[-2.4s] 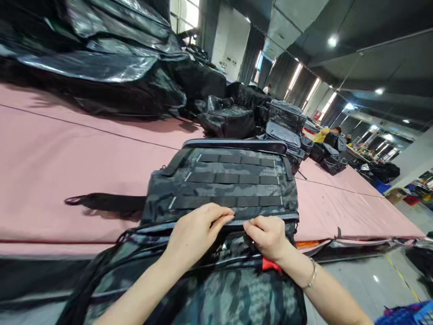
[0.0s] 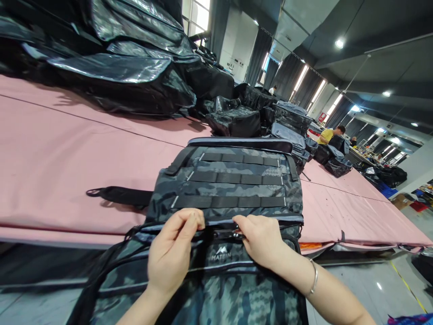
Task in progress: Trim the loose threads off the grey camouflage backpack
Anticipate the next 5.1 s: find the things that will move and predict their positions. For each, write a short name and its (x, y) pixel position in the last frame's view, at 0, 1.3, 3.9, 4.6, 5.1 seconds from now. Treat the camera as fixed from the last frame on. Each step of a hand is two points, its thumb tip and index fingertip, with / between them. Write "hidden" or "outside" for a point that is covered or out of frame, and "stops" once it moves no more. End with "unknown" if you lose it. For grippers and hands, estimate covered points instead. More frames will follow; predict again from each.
grey camouflage backpack: (220, 230) (221, 232) (225, 195) (232, 189) (239, 189)
thread snips with red wrap: (237, 235) hidden (296, 219) (293, 229) (310, 227)
left hand: (193, 218)/(198, 229) (202, 209)/(201, 219) (257, 223)/(258, 217) (259, 224)/(272, 223) (254, 222)/(269, 225)
right hand: (238, 230)/(236, 223) (237, 227)/(237, 231) (285, 225)/(287, 223) (282, 227)/(284, 226) (301, 230)/(299, 230)

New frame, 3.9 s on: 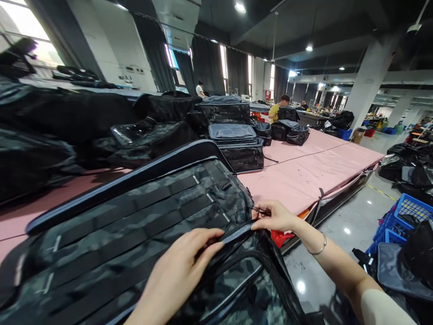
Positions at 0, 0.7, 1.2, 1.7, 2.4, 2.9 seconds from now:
grey camouflage backpack: (156, 248) (164, 235) (169, 231) (164, 254) (171, 280) (188, 276)
thread snips with red wrap: (262, 213) (267, 221) (277, 212) (256, 223) (271, 231) (280, 236)
left hand: (222, 244)/(222, 236) (221, 246)/(237, 234) (216, 247)/(237, 237) (225, 249)/(235, 247) (256, 240)/(260, 235) (96, 324)/outside
right hand: (252, 227)/(255, 222) (256, 227)/(259, 223) (268, 222)/(269, 220) (249, 235)/(242, 234) unknown

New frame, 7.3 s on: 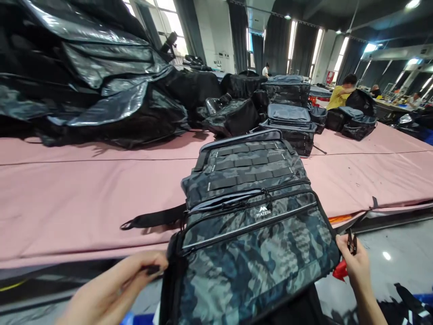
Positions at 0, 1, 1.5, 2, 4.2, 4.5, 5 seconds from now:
grey camouflage backpack: (249, 212) (248, 219) (258, 208) (275, 200) (263, 211) (267, 213) (267, 212)
thread snips with red wrap: (352, 245) (356, 244) (358, 211) (381, 210) (279, 241) (262, 259) (254, 257)
right hand: (338, 240)/(339, 243) (342, 237)/(344, 242) (345, 207)/(347, 210) (369, 203)/(366, 203) (274, 246)/(271, 237) (255, 269)/(256, 258) (253, 265)/(253, 255)

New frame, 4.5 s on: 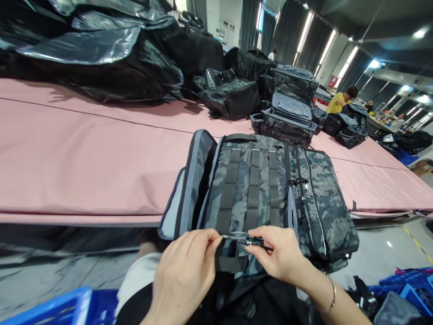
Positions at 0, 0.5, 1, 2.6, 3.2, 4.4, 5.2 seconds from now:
grey camouflage backpack: (264, 199) (265, 198) (265, 199) (270, 205) (265, 202) (271, 210) (273, 211)
thread snips with red wrap: (254, 241) (247, 238) (281, 244) (284, 177) (267, 161) (253, 178) (266, 182)
left hand: (216, 240)/(216, 244) (197, 246)/(200, 252) unknown
right hand: (247, 249)/(248, 239) (246, 245)/(245, 237) (276, 250)/(277, 239) (274, 171)/(276, 171) (262, 156)/(263, 155) (247, 183)/(248, 174) (255, 178)/(255, 178)

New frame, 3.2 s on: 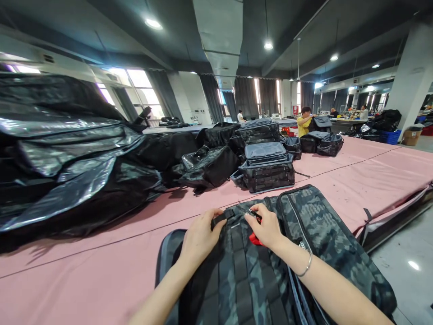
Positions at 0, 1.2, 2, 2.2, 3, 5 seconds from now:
grey camouflage backpack: (271, 266) (272, 282) (274, 284) (275, 282) (275, 281) (250, 257)
thread snips with red wrap: (255, 218) (240, 252) (254, 250) (252, 254) (258, 242) (257, 229)
left hand: (223, 220)/(222, 216) (209, 253)/(206, 259) (201, 264)/(202, 260) (194, 276)/(201, 272) (200, 252)/(203, 263) unknown
right hand: (247, 217)/(249, 214) (233, 264)/(234, 250) (238, 256)/(241, 251) (236, 266)/(239, 261) (243, 240)/(248, 238) (247, 226)/(249, 225)

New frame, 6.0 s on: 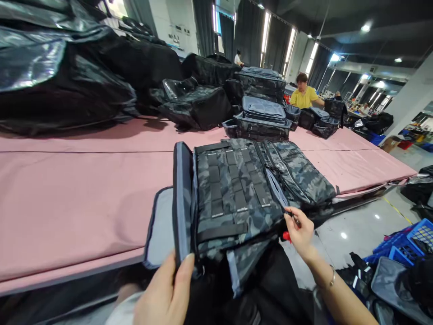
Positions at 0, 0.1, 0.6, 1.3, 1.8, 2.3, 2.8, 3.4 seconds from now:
grey camouflage backpack: (244, 194) (238, 192) (236, 190) (237, 192) (235, 190) stops
thread snips with red wrap: (294, 219) (291, 207) (268, 224) (249, 242) (253, 229) (253, 229) (267, 230) (286, 226)
right hand: (287, 215)/(283, 210) (285, 204)/(281, 201) (260, 220)/(257, 218) (237, 249)/(239, 236) (239, 234)/(240, 227) (237, 236)/(241, 236) (258, 228)/(256, 223) (278, 223)/(275, 225)

